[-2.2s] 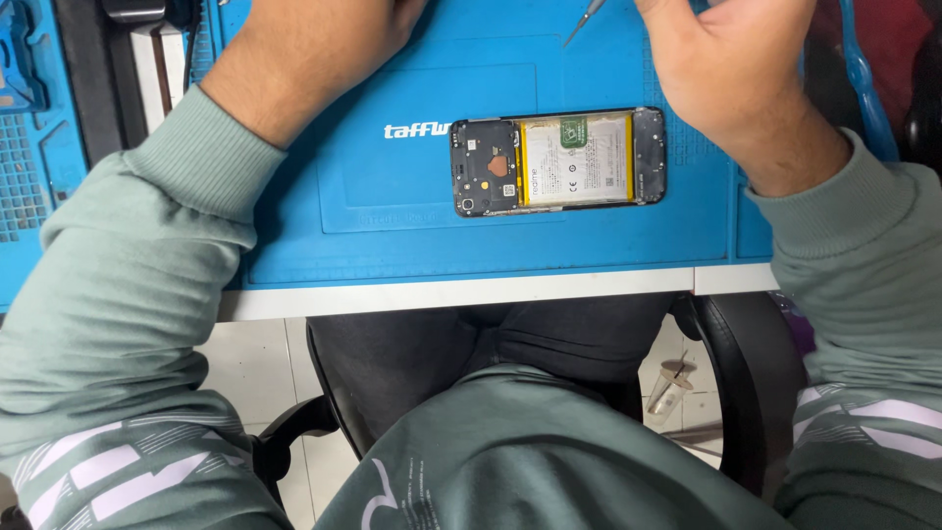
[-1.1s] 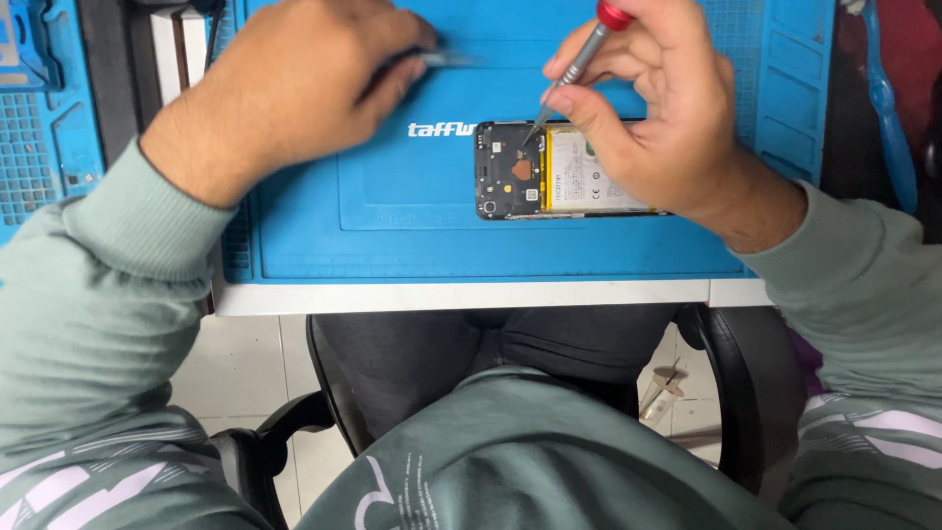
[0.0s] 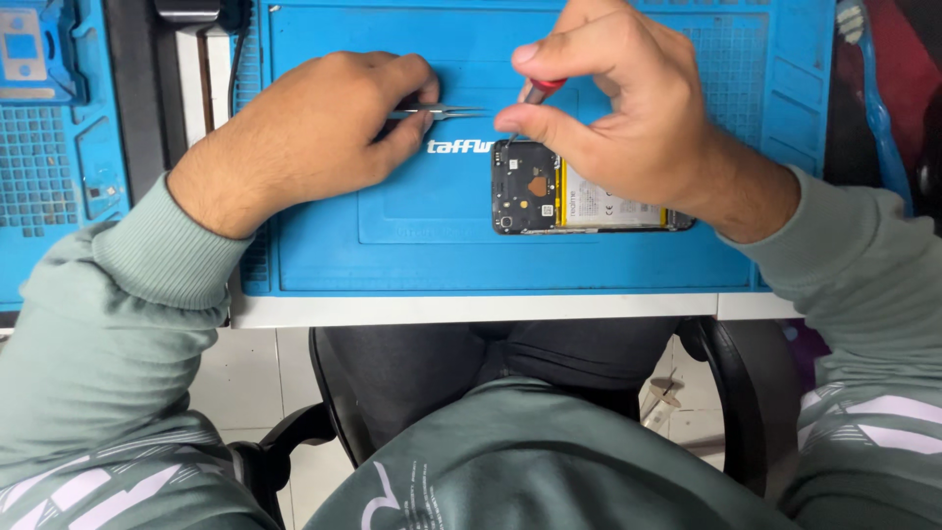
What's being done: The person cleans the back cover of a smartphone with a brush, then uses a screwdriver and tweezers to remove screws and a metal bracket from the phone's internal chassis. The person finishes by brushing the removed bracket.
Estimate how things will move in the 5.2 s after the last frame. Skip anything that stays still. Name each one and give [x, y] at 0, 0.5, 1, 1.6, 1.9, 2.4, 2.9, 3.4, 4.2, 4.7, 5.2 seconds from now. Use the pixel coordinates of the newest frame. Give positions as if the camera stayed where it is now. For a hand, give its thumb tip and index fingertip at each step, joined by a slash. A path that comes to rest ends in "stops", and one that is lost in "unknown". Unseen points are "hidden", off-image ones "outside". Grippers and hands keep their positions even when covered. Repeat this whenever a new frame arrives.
metal tweezers: [409, 113] [402, 116] [406, 120] [411, 137] [412, 140] [418, 136] [418, 133] [416, 133] [393, 113] [394, 117] [403, 128]
left hand: [421, 124]/[428, 96] [426, 128]/[426, 96] [432, 134]/[427, 107] [453, 151]/[459, 126] [454, 151]/[465, 129] [454, 150]/[469, 129] [458, 150]/[466, 129] [453, 150]/[463, 128] [429, 148]/[456, 126] [432, 149]/[455, 128] [444, 150]/[458, 134]
right hand: [500, 115]/[528, 61] [506, 117]/[530, 51] [515, 112]/[534, 49] [537, 94]/[543, 37] [543, 96]/[549, 44] [539, 99]/[547, 52] [546, 84]/[543, 46] [548, 81]/[545, 46] [524, 102]/[522, 69] [526, 108]/[534, 66] [525, 110]/[533, 58]

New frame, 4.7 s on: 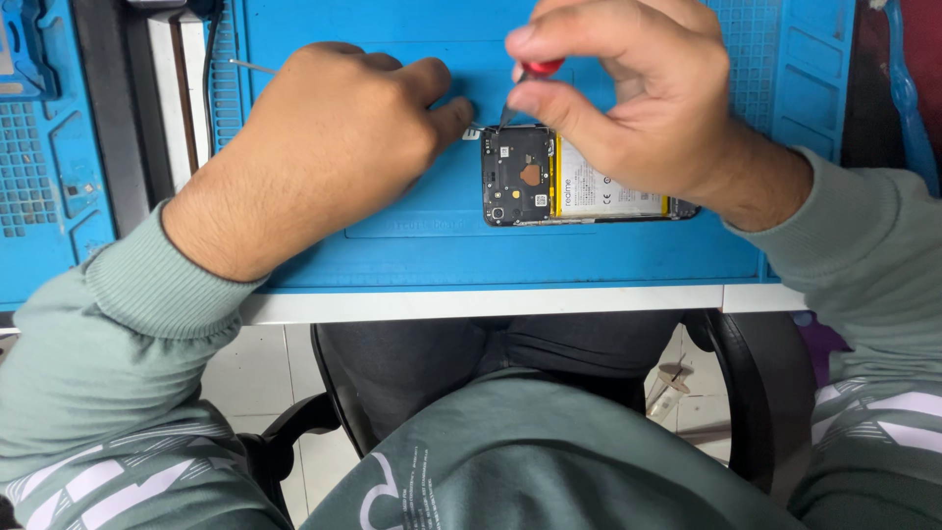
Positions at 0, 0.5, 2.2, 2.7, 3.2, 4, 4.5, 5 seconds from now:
red-capped precision screwdriver: [520, 88] [518, 89] [587, 16] [599, 10] [562, 56] [516, 95] [533, 93] [534, 91]
metal tweezers: [386, 103] [396, 114] [413, 38] hidden hidden [394, 71] [403, 106] [417, 131]
left hand: [426, 135]/[450, 113] [439, 136]/[453, 120] [426, 51]/[422, 34] unknown
right hand: [522, 90]/[529, 45] [521, 92]/[527, 36] outside/[682, 19] outside/[682, 16] [583, 53]/outside [506, 119]/[516, 63] [528, 117]/[535, 50] [539, 102]/[549, 37]

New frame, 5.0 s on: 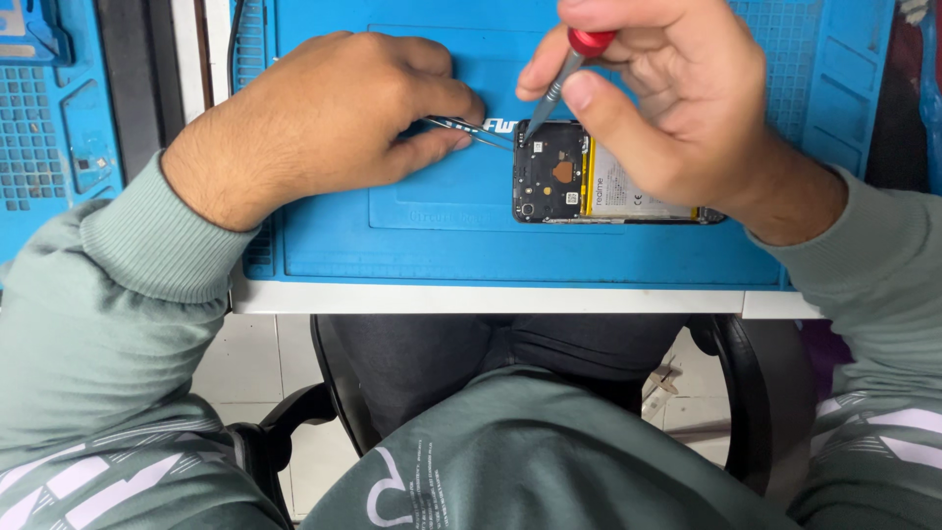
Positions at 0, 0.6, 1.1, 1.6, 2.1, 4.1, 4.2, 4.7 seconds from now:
red-capped precision screwdriver: [559, 85] [562, 100] [557, 106] [556, 116] [552, 114] [590, 41] [577, 64] [573, 78]
metal tweezers: [433, 121] [431, 122] [423, 116] [421, 117] [420, 117] outside [407, 55] [411, 145]
left hand: [456, 147]/[473, 120] [466, 145]/[480, 119] [467, 143]/[481, 121] [464, 143]/[480, 122] [459, 143]/[475, 126] [427, 30]/outside [425, 69]/[419, 40] [439, 151]/[434, 122]
right hand: [563, 98]/[581, 31] [562, 100]/[580, 46] [560, 103]/[575, 60] [565, 97]/[566, 76] [544, 117]/[567, 72] [611, 22]/outside [576, 59]/[608, 4] [571, 65]/[597, 16]

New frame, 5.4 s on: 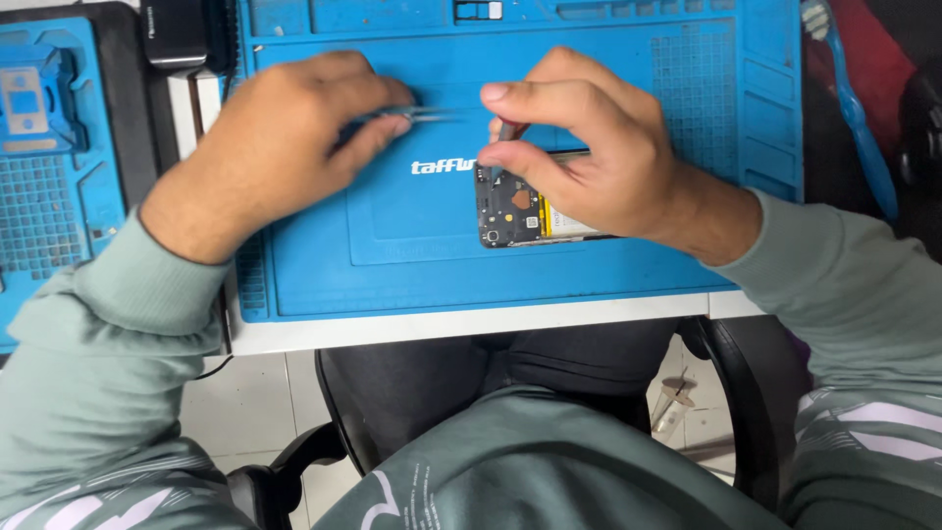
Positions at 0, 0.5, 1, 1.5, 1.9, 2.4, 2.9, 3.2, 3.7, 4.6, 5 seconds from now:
red-capped precision screwdriver: [506, 135] [512, 137] [516, 132] [531, 148] [527, 155] [524, 161] [522, 135] [528, 131] [527, 132] [520, 140] [516, 160]
metal tweezers: [377, 115] [398, 143] [407, 162] [410, 177] [403, 169] [400, 166] stops
left hand: [407, 128]/[411, 101] [429, 162]/[432, 134] [442, 180]/[449, 155] [454, 194]/[467, 166] [452, 191]/[463, 169] stops
right hand: [485, 155]/[491, 100] [495, 161]/[511, 115] [517, 155]/[509, 92] [521, 156]/[531, 117] [530, 150]/[531, 116] [526, 160]/[532, 129] [510, 150]/[519, 94] [517, 140]/[528, 89] [514, 145]/[528, 94] [495, 154]/[521, 106] [509, 168]/[507, 129]

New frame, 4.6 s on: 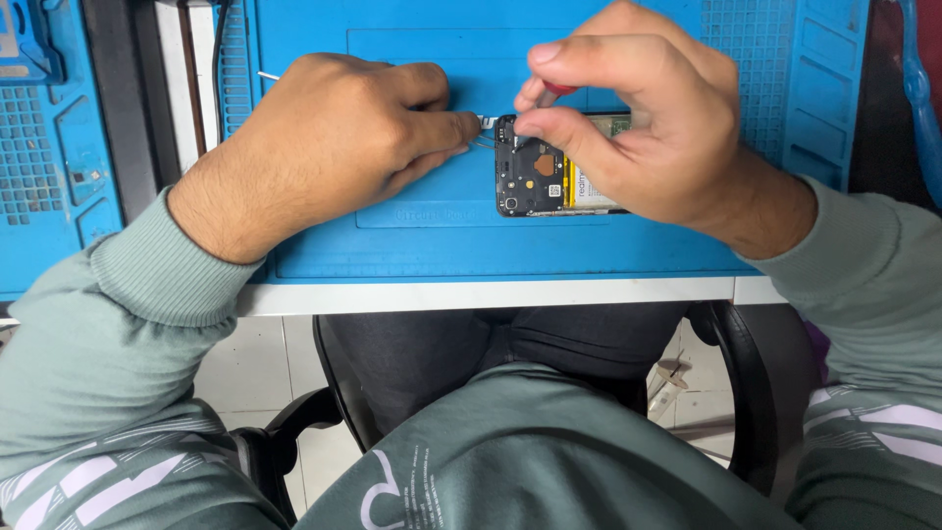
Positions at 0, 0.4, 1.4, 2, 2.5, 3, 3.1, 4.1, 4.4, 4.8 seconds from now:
red-capped precision screwdriver: [543, 100] [537, 123] [549, 92] [603, 39] [583, 53] [567, 64] [550, 90] [558, 152] [549, 169] [548, 160]
metal tweezers: [403, 119] [403, 119] [405, 123] [385, 96] [391, 74] [396, 54] [398, 49] [427, 154] stops
left hand: [457, 154]/[470, 130] [457, 152]/[470, 129] [460, 154]/[471, 128] [448, 118]/[458, 98] unknown
right hand: [514, 116]/[549, 60] [528, 132]/[531, 86] [532, 101]/[560, 40] [584, 51]/[615, 15] unknown

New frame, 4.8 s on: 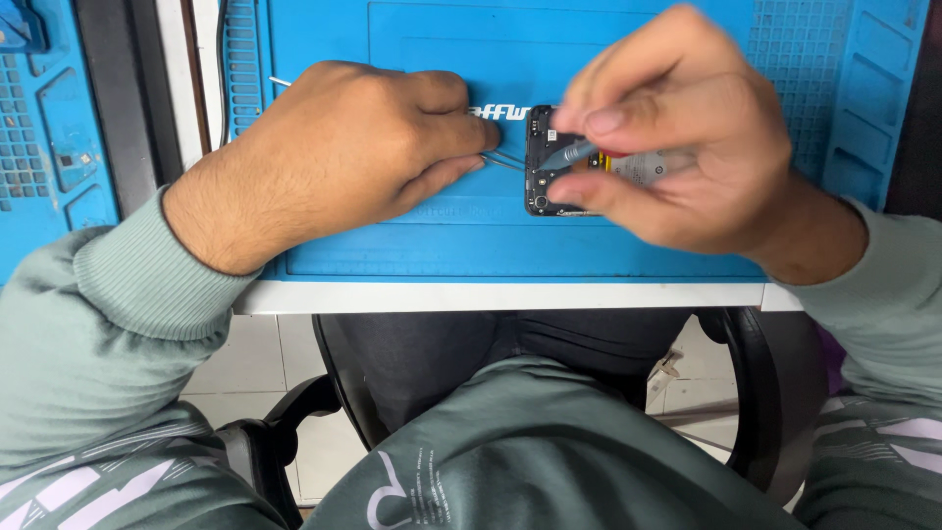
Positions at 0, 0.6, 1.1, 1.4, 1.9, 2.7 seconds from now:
red-capped precision screwdriver: [574, 153] [568, 153] [570, 159] [570, 156] [569, 127] [554, 134]
left hand: [474, 171]/[486, 140] [474, 169]/[489, 145] [470, 168]/[491, 147] [471, 168]/[488, 145] [471, 165]/[485, 145] [436, 167]/[482, 142]
right hand: [563, 174]/[604, 128] [567, 168]/[588, 124] [548, 178]/[585, 134] [551, 173]/[579, 128] [564, 142]/[579, 80] [541, 140]/[562, 90]

